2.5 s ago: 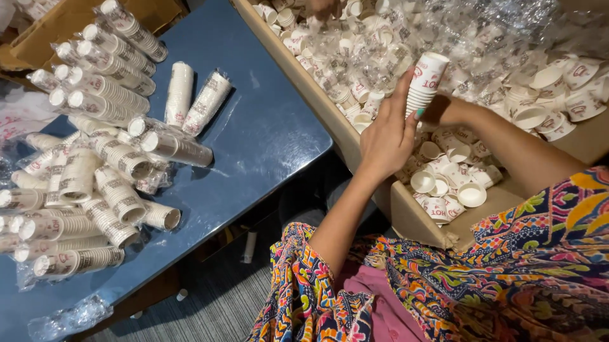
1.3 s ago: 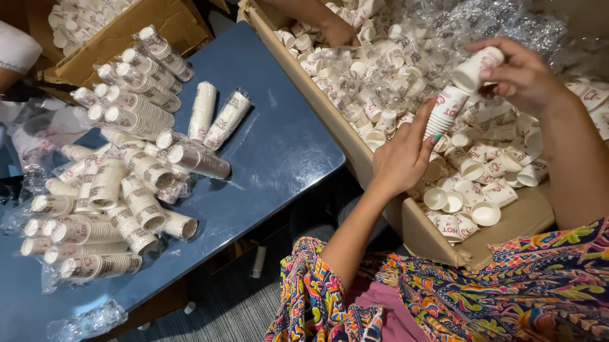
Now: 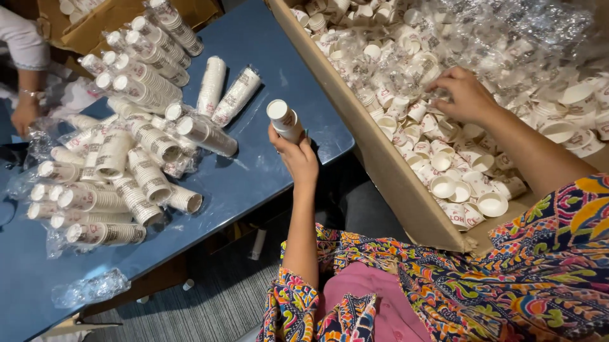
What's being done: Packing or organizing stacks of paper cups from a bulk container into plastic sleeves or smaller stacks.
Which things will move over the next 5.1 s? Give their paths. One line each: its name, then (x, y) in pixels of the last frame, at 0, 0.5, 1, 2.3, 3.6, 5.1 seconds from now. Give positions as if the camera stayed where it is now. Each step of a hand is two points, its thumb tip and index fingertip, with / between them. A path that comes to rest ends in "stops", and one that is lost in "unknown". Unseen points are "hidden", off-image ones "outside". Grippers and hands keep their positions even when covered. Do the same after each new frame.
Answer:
stack of white paper cups: (285, 122) (280, 122) (280, 122) (280, 122) (290, 118) (247, 177)
clear plastic sleeve: hidden hidden (355, 95) (294, 73) (290, 109) (252, 174)
left hand: (303, 136)/(272, 122) (306, 136)/(256, 136) (300, 152)/(292, 129) (239, 109)/(256, 109) (270, 122)/(275, 130) (296, 130)/(296, 132)
right hand: (434, 104)/(426, 92) (423, 81)/(411, 75) (379, 90)/(382, 85) (293, 93)/(287, 83) (305, 111)/(304, 116) (265, 151)/(265, 165)

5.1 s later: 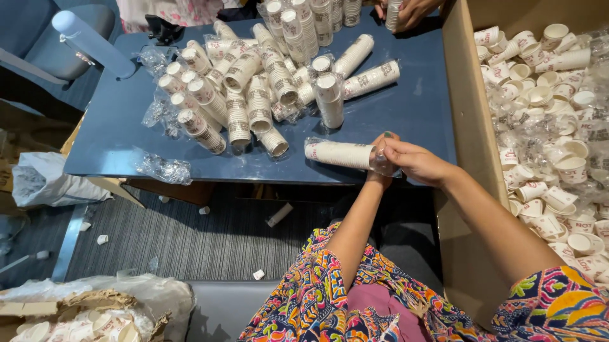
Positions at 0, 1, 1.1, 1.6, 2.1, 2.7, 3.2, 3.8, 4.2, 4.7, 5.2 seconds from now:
stack of white paper cups: (343, 155) (397, 132) (394, 131) (401, 134) (393, 132) (413, 140) (414, 145) (392, 132) (405, 121) (334, 142) (308, 116)
clear plastic sleeve: (346, 155) (397, 128) (396, 125) (401, 130) (393, 132) (413, 140) (414, 145) (392, 132) (405, 121) (334, 142) (308, 116)
left hand: (402, 143)/(400, 144) (410, 143)/(396, 110) (406, 140)/(391, 111) (394, 137)/(395, 122) (389, 134)/(389, 128) (415, 146)/(412, 137) (423, 160)/(410, 122) (396, 153)/(385, 119) (394, 157)/(374, 125) (350, 141)/(317, 129) (319, 133)/(295, 113)
right hand: (386, 145)/(375, 156) (396, 131)/(413, 116) (395, 132)/(420, 104) (410, 122)/(412, 106) (407, 130)/(400, 122) (416, 134)/(425, 122) (425, 135)/(431, 125) (391, 137)/(401, 130) (425, 108)/(436, 107) (396, 127)/(394, 124) (407, 120)/(409, 114)

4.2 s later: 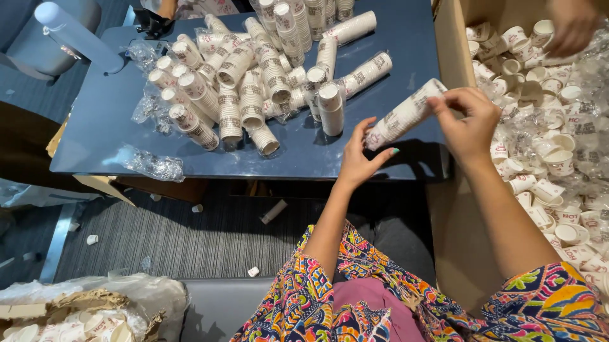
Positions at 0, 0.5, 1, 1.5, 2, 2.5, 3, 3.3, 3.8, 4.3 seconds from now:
stack of white paper cups: (404, 115) (332, 136) (304, 109) (311, 98) stops
clear plastic sleeve: (404, 115) (332, 136) (304, 109) (311, 98) stops
stack of white paper cups: hidden hidden hidden hidden hidden hidden (538, 195) (579, 222) (575, 226) (596, 235)
left hand: (392, 152)/(373, 119) (349, 135)/(314, 122) (316, 126)/(292, 105) (336, 136)/(303, 119) (575, 249)/(603, 229) (541, 245)/(554, 188) (540, 237)/(551, 183) (577, 243)/(573, 197) (583, 237)/(575, 230) (589, 244)/(605, 201)
right hand: (426, 102)/(436, 101) (396, 122)/(394, 118) (406, 115)/(408, 109) (432, 107)/(437, 95) (553, 187)/(554, 180) (467, 169)/(471, 164) (534, 208)/(536, 199) (555, 248)/(568, 200) (587, 269)/(583, 224) outside/(608, 284)

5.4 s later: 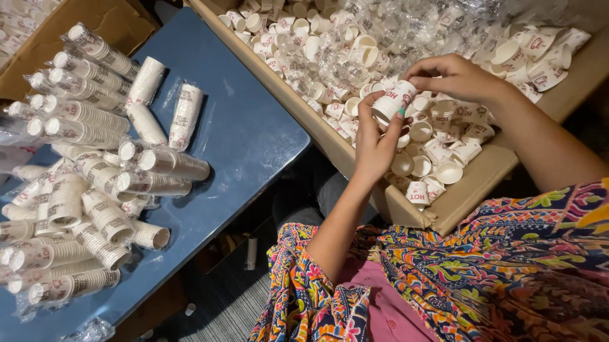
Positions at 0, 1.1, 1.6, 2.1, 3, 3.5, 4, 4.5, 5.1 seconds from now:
stack of white paper cups: (393, 103) (392, 108) (404, 110) (405, 120) (404, 102) (419, 124) (426, 117) (425, 118) (420, 108)
white paper cup: hidden (425, 85) (420, 101) hidden hidden hidden hidden hidden hidden
white paper cup: hidden hidden hidden hidden hidden hidden hidden (442, 78) (429, 94)
left hand: (399, 114)/(382, 94) (399, 110)/(380, 100) (407, 112)/(386, 101) (412, 128)/(394, 110) (407, 115)/(381, 109) (428, 127)/(417, 116) (425, 119)/(415, 107) (424, 118)/(419, 110) (418, 118)/(402, 100)
right hand: (413, 85)/(404, 81) (425, 107)/(408, 70) (435, 115)/(389, 86) (437, 99)/(434, 64) (443, 85)/(425, 77) (470, 62)/(475, 48) (496, 77)/(498, 55) (451, 82)/(457, 71) (450, 90)/(436, 81)

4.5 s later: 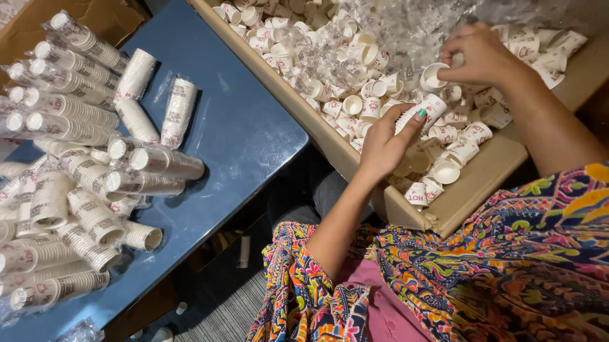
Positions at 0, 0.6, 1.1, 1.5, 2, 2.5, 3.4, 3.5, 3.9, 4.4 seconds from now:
stack of white paper cups: (421, 115) (416, 105) (402, 103) (401, 104) (411, 110) (407, 102) (407, 101) (408, 102) (412, 102) (413, 109)
white paper cup: (437, 76) (425, 91) hidden hidden hidden hidden hidden hidden hidden hidden
white paper cup: hidden hidden hidden hidden (428, 80) (411, 91) hidden hidden hidden hidden
left hand: (420, 115)/(415, 107) (414, 115)/(398, 97) (412, 109)/(404, 99) (408, 110)/(396, 97) (419, 116)/(402, 104) (413, 110)/(399, 86) (413, 112)/(397, 87) (413, 111)/(394, 87) (415, 112)/(399, 87) (418, 118)/(395, 89)
right hand: (446, 80)/(452, 69) (446, 88)/(432, 78) (439, 105)/(440, 88) (423, 107)/(420, 101) (440, 95)/(418, 75) (412, 124)/(407, 113) (450, 39)/(443, 61) (423, 64)/(423, 64) (444, 152)/(430, 139) (428, 76)/(404, 72)

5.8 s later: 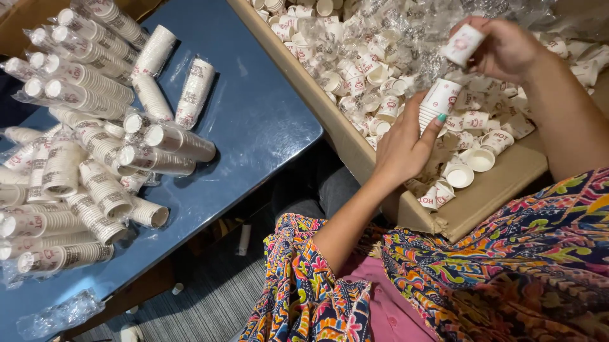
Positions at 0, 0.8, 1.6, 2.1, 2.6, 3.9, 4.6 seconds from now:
stack of white paper cups: (437, 105) (438, 103) (438, 106) (441, 102) (448, 102) (448, 93) hidden
white paper cup: (463, 45) (444, 90) hidden hidden hidden hidden hidden
left hand: (437, 118)/(425, 90) (438, 120)/(423, 85) (437, 121)/(414, 83) (442, 118)/(430, 82) (445, 118)/(433, 81) (443, 111)/(434, 73) unknown
right hand: (462, 35)/(447, 48) (456, 103)/(471, 83) (475, 74)/(461, 31) (477, 127)/(470, 111) (458, 109)/(455, 93) (419, 112)/(415, 101) (429, 200)/(430, 198)

